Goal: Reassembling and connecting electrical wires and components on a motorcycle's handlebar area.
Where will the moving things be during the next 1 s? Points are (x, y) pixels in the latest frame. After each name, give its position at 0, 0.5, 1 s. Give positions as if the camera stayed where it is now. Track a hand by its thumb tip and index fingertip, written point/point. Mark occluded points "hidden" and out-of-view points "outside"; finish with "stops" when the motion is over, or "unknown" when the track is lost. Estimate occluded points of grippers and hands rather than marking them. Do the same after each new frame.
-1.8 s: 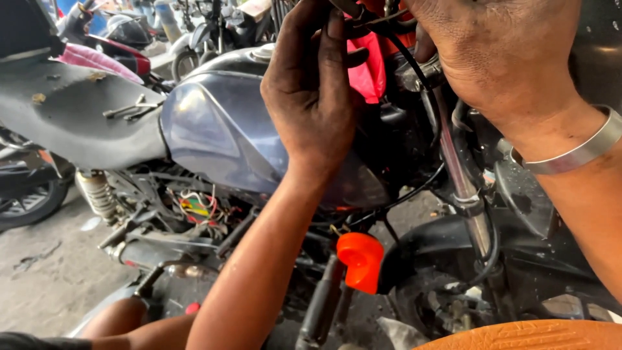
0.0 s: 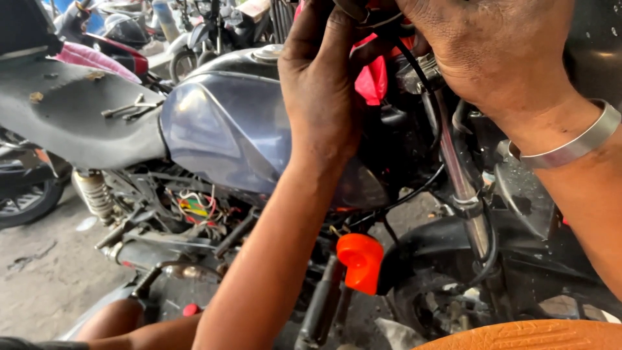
left hand: (344, 7)/outside (348, 5)/(347, 6) (349, 10)/(348, 0)

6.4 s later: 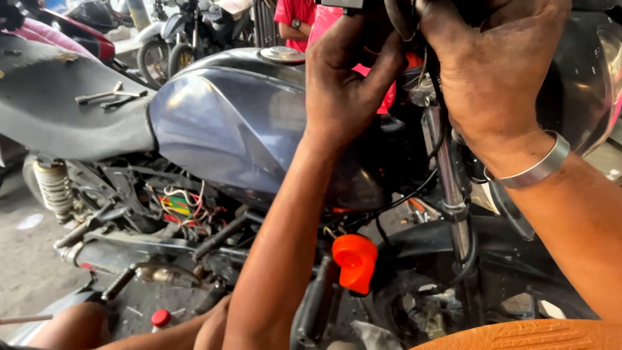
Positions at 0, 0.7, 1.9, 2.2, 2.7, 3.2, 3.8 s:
thin brown electrical wire: (423, 62) (406, 65) (424, 52) (423, 55) (418, 59) stops
left hand: (398, 37)/(404, 30) (394, 21)/(401, 2) (395, 19)/(398, 24) (397, 66)/(408, 29) (384, 68)/(396, 15) (379, 63)/(390, 16) (388, 70)/(399, 14)

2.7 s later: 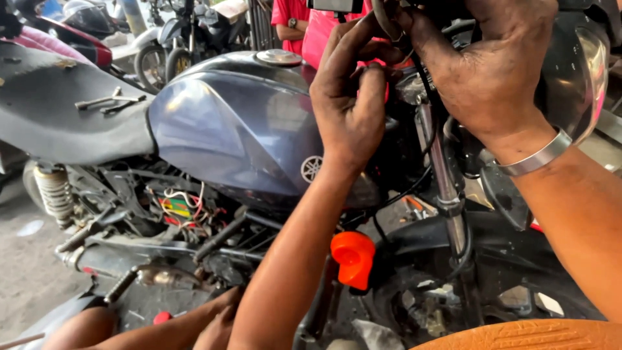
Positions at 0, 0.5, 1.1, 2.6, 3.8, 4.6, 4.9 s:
red lighter: hidden hidden hidden hidden (563, 229) (599, 223) outside
thin brown electrical wire: (404, 60) (403, 58) (405, 62) (407, 62) (407, 62) (407, 62) (421, 54)
left hand: (373, 69)/(382, 19) (369, 64)/(377, 20) (377, 70)/(385, 18) (379, 79)/(372, 44) (405, 93)/(392, 97) (379, 88)/(356, 65) (409, 79)/(403, 62)
right hand: (411, 5)/(413, 4) outside/(407, 10) outside/(412, 18) (437, 1)/(439, 4) outside (615, 231)/(613, 224) outside/(586, 222)

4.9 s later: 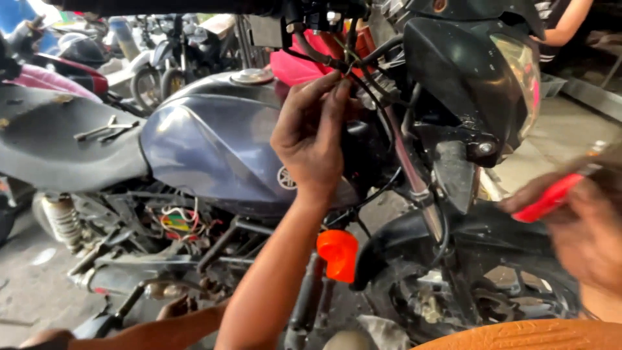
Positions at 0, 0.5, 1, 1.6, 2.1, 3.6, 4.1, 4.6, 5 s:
red lighter: (549, 197) (415, 118) (392, 107) (383, 107) (385, 107) (476, 82) (390, 79) (401, 69) (412, 58)
thin brown electrical wire: (350, 70) (365, 66) (380, 62) (378, 68) (379, 69) (386, 66) (384, 66) (383, 67) (385, 74)
left hand: (342, 92)/(335, 79) (359, 66)/(373, 43) (360, 67)/(365, 58) (354, 74)/(361, 65) (356, 75)/(361, 65) (359, 74)/(365, 61) (358, 73)/(364, 56) (356, 78)/(362, 62) (356, 76)/(362, 67)
right hand: (576, 181)/(530, 197) (423, 74)/(391, 118) (402, 67)/(394, 91) (398, 74)/(388, 104) (398, 76)/(392, 95) (428, 64)/(442, 51) (392, 78)/(383, 56) unknown

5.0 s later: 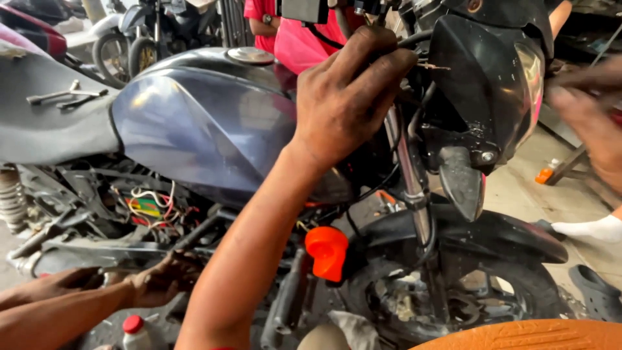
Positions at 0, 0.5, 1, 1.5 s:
red lighter: (470, 51) (486, 39) stops
right hand: (554, 93)/(553, 88) (419, 60)/(436, 64) unknown

